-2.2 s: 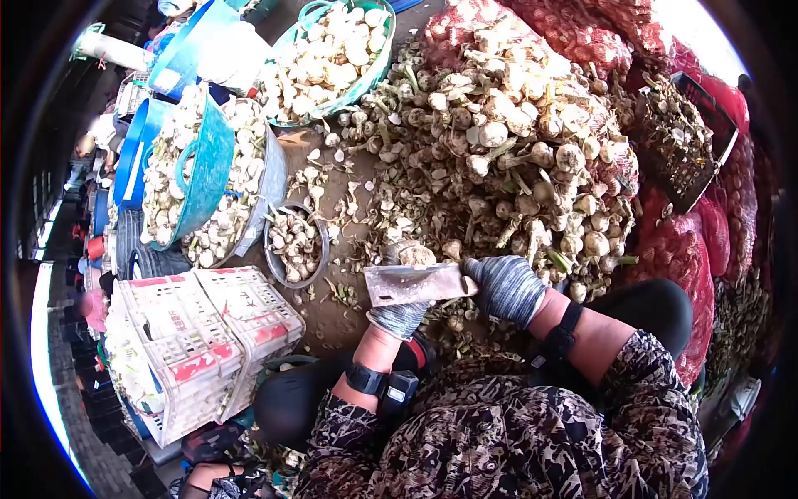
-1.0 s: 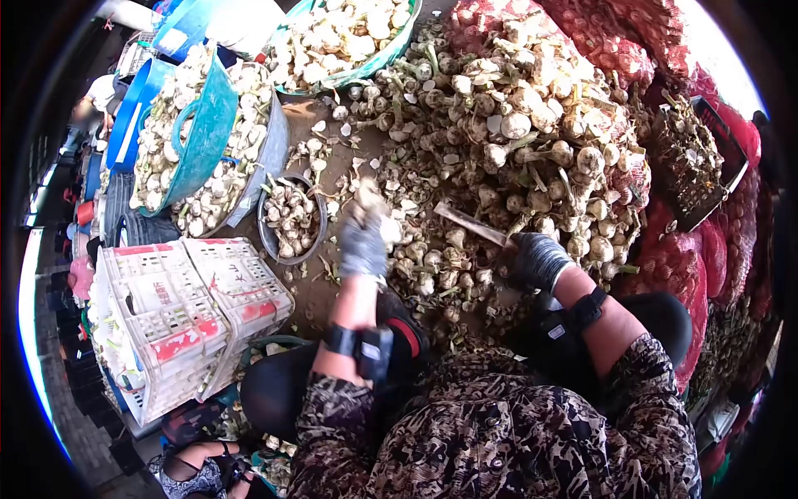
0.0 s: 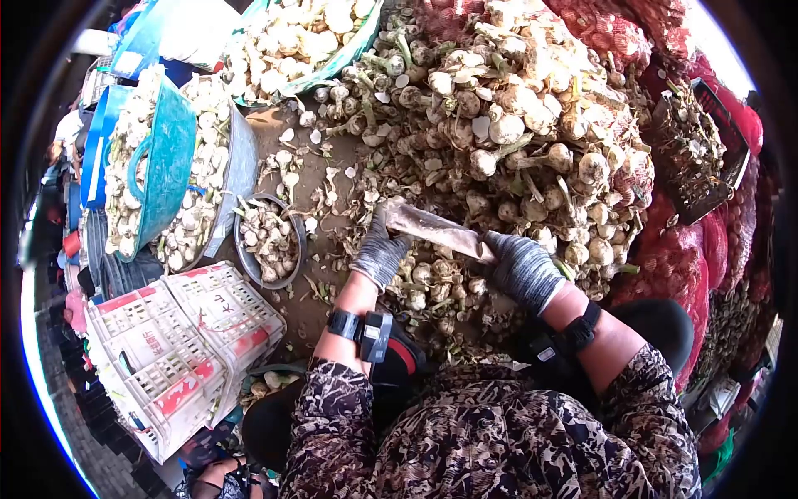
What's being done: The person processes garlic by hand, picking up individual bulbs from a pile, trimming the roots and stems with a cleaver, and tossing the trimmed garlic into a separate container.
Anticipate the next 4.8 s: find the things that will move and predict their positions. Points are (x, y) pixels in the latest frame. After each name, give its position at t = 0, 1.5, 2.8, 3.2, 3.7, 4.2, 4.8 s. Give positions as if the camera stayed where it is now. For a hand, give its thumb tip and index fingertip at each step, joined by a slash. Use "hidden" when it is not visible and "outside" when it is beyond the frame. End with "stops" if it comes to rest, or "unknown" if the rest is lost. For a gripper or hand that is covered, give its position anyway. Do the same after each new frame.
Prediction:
steel cleaver: (434, 230) (428, 277) (436, 243) (451, 250) (487, 188) (420, 309) (429, 328)
garlic bulb: (394, 210) (443, 300) hidden hidden hidden hidden hidden
garlic bulb: hidden hidden hidden (414, 258) (425, 274) (419, 263) (435, 288)
left hand: (412, 229)/(401, 200) (431, 283)/(433, 268) (399, 235)/(398, 229) (420, 256)/(416, 245) (429, 278)/(407, 251) (432, 291)/(429, 262) (432, 316)/(425, 277)
right hand: (473, 265)/(482, 248) (460, 334)/(460, 289) (472, 278)/(478, 259) (490, 282)/(492, 266) (475, 263)/(485, 259) (488, 324)/(485, 301) (493, 320)/(481, 298)

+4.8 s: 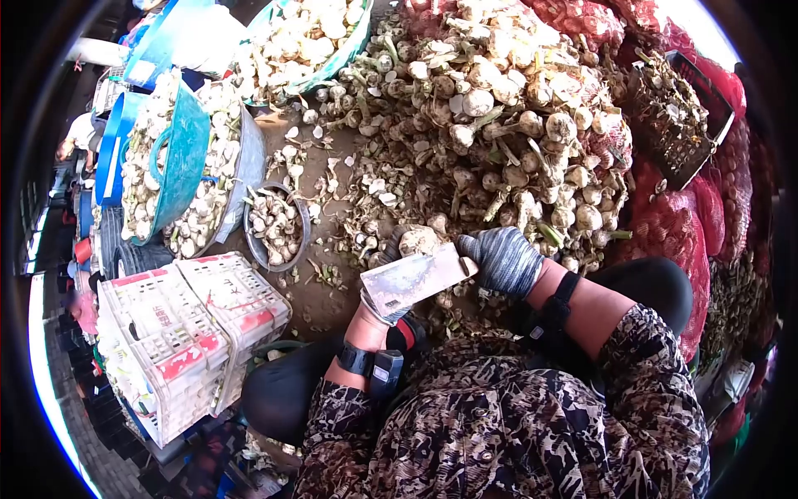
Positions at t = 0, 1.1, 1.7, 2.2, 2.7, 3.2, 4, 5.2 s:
steel cleaver: (414, 278) (409, 264) (435, 220) (431, 175) (436, 182) (433, 189) (422, 204) (424, 207)
garlic bulb: (419, 242) (404, 234) (400, 253) (281, 140) hidden hidden hidden hidden
left hand: (416, 266)/(410, 235) (414, 261)/(416, 233) (432, 276)/(408, 236) (267, 142)/(287, 137) (369, 227)/(361, 214) (359, 242)/(359, 225) (291, 217)/(277, 202) (361, 231)/(342, 225)
right hand: (475, 270)/(462, 249) (472, 265)/(462, 250) (484, 238)/(484, 225) (467, 222)/(463, 199) (464, 217)/(473, 206) (459, 222)/(470, 213) (453, 231)/(460, 219) (462, 237)/(469, 221)

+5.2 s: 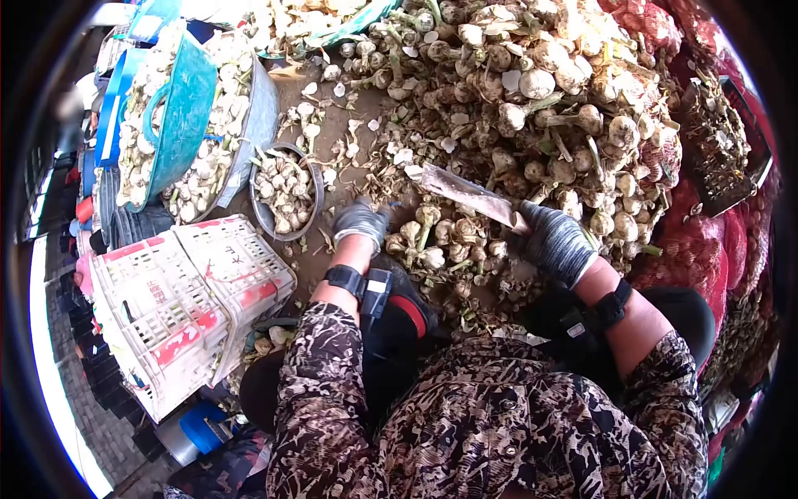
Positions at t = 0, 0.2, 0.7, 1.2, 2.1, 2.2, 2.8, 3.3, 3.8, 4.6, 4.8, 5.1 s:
steel cleaver: (466, 195) (471, 198) (466, 212) (445, 265) (494, 179) (473, 184) (445, 239) (475, 186) (464, 211) (436, 278) (437, 282) (448, 281)
garlic bulb: (395, 245) (403, 239) (430, 220) (441, 227) (445, 256) (475, 261) (441, 252) hidden hidden hidden hidden hidden
garlic bulb: hidden hidden hidden hidden hidden hidden hidden (393, 246) (409, 242) (445, 232) (442, 231) (459, 247)
left hand: (384, 208)/(361, 198) (425, 240)/(403, 232) (451, 225)/(436, 193) (463, 255)/(446, 216) (477, 279)/(448, 230) (485, 277)/(463, 224) (453, 247)/(449, 227) (336, 204)/(337, 198) (416, 246)/(401, 220) (457, 266)/(459, 229) (456, 265)/(456, 230) (475, 286)/(478, 247)
right hand: (507, 236)/(514, 217) (509, 238)/(517, 221) (513, 244)/(518, 227) (513, 284)/(509, 262) (507, 247)/(505, 233) (489, 267)/(485, 249) (491, 277)/(502, 247) (503, 227)/(511, 218) (496, 247)/(505, 230) (505, 294)/(503, 275) (505, 296)/(504, 276) (516, 279)/(513, 258)

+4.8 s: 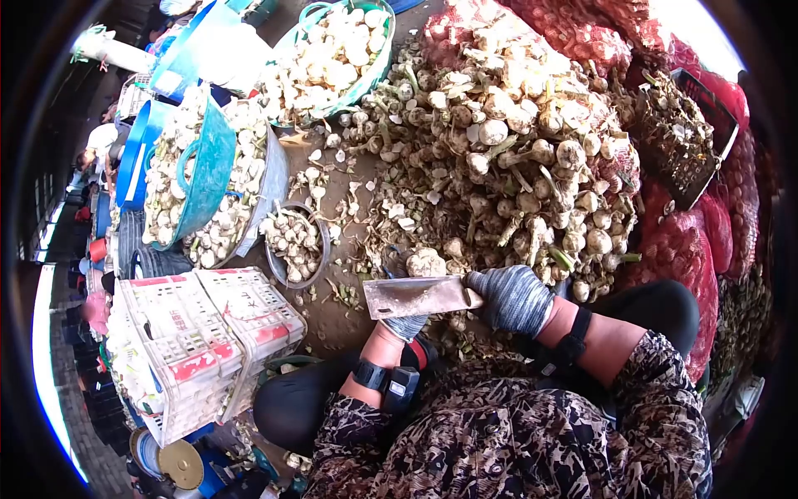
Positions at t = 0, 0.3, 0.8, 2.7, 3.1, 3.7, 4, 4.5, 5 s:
steel cleaver: (418, 297) (430, 300) (416, 310) (457, 209) (422, 243) (452, 218) (451, 225) (439, 257) (452, 177)
garlic bulb: (425, 263) (435, 269) (424, 273) (418, 267) (434, 280) (263, 234) hidden hidden hidden
garlic bulb: (407, 261) (407, 261) (407, 261) (407, 261) (407, 261) (407, 261) (414, 261) (431, 271) (433, 273)
left hand: (439, 291)/(438, 262) (452, 300)/(452, 269) (409, 291)/(433, 272) (445, 280)/(410, 248) (447, 273)/(443, 246) (251, 248)/(273, 233) (415, 271)/(412, 251) (439, 260)/(437, 249) (449, 285)/(422, 231)
right hand: (476, 304)/(474, 288) (488, 293)/(483, 276) (476, 305)/(473, 290) (464, 257)/(466, 257) (447, 293)/(444, 260) (480, 253)/(484, 247) (477, 258)/(484, 248) (483, 269)/(488, 261) (454, 243)/(458, 244)

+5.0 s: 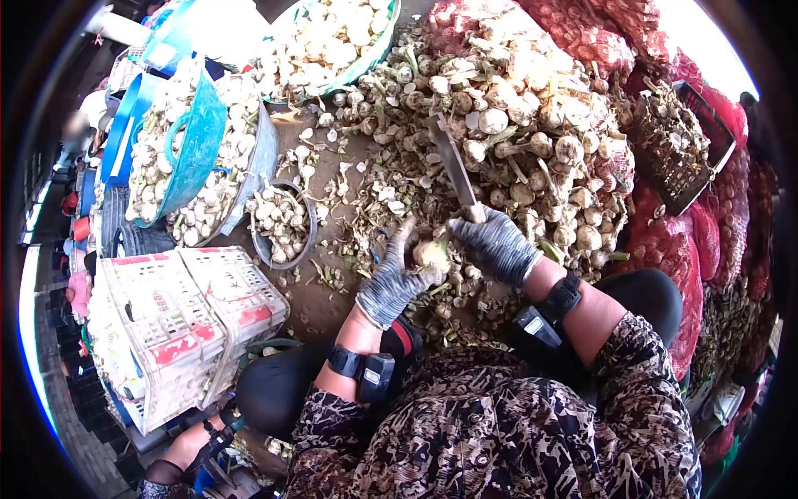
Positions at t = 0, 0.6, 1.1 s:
steel cleaver: (453, 162) (416, 254) (444, 234)
garlic bulb: (431, 257) (418, 224) (422, 248)
left hand: (444, 271)/(418, 215) (440, 262)/(424, 222) (444, 289)/(438, 247)
right hand: (450, 228)/(454, 229) (472, 274)/(473, 253) (484, 259)/(484, 243)

